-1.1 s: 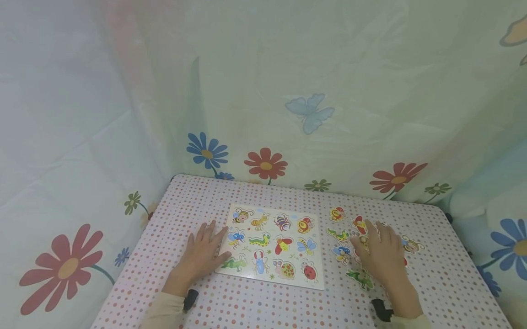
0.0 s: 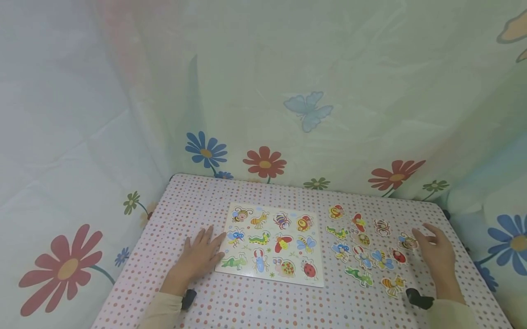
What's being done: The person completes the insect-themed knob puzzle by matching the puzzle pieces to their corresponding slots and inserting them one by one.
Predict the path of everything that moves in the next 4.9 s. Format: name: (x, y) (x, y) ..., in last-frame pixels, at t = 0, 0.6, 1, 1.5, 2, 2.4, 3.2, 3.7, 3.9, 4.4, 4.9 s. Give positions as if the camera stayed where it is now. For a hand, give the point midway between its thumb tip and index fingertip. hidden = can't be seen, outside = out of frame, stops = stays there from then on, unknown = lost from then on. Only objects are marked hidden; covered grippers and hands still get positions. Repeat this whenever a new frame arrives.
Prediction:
blue-winged bee puzzle piece: (407, 241) (407, 241) (405, 241) (405, 242) (399, 240) (380, 233) (322, 223) (298, 217) (285, 215) (259, 212) (239, 213)
right hand: (435, 227) (427, 239) (423, 241) (422, 244) (417, 237) (396, 231) (335, 219) (311, 215) (299, 212) (273, 210) (254, 210)

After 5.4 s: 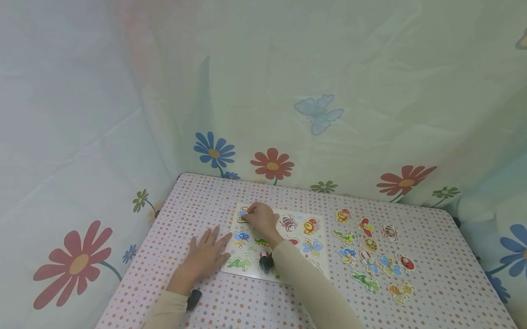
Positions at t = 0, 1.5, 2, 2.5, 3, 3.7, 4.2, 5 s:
right hand: (257, 216) (265, 211) (285, 210) (314, 216) (348, 226) (397, 252) (411, 269) (410, 286)

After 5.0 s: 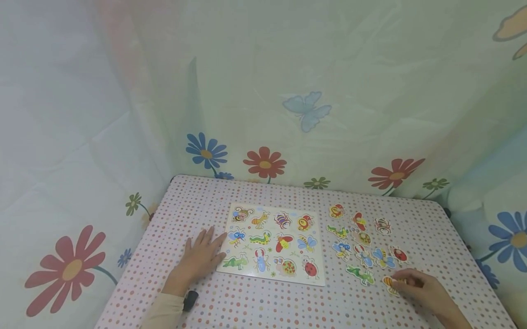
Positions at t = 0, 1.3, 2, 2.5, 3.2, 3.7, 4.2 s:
orange ant puzzle piece: (392, 282) (383, 276) (349, 252) (319, 237) (284, 219) (265, 216) (258, 220)
right hand: (403, 277) (395, 271) (361, 249) (331, 234) (298, 219) (279, 215) (271, 218)

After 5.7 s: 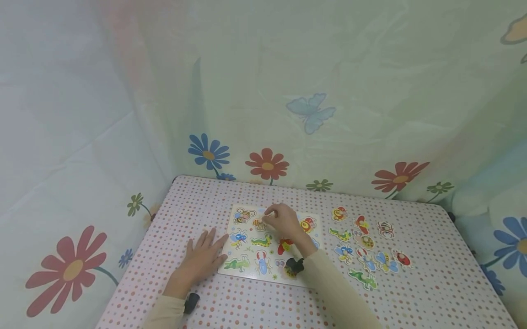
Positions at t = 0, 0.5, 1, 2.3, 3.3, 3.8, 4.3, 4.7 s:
right hand: (276, 218) (289, 214) (306, 218) (376, 220) (403, 227) (401, 230) (400, 230) (395, 226)

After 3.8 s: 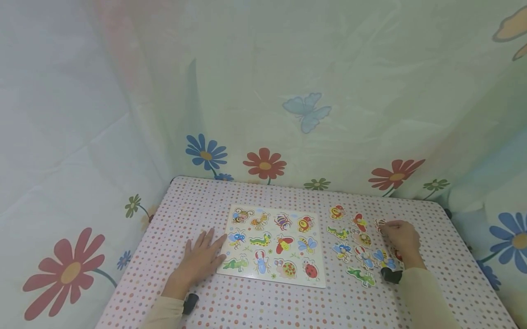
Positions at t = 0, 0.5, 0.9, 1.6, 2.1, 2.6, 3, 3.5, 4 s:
striped spider puzzle piece: (382, 226) (382, 226) (379, 224) (346, 218) (321, 216) (300, 216) (289, 217) (281, 220) (281, 221)
right hand: (398, 227) (398, 227) (393, 224) (360, 217) (335, 216) (315, 216) (301, 217) (295, 220) (294, 221)

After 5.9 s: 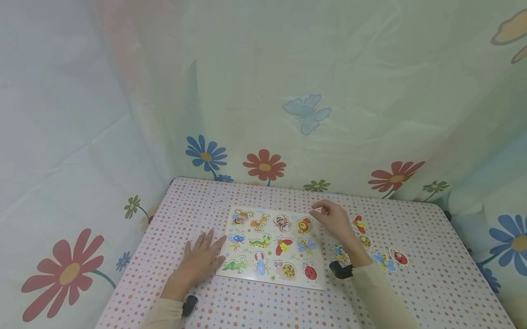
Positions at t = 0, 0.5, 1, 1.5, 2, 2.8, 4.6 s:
round red and yellow bug puzzle piece: (336, 214) (336, 214) (336, 214) (336, 214) (336, 215) (336, 215) (307, 223)
right hand: (324, 210) (342, 204) (352, 206) (352, 210) (350, 213) (351, 214) (322, 221)

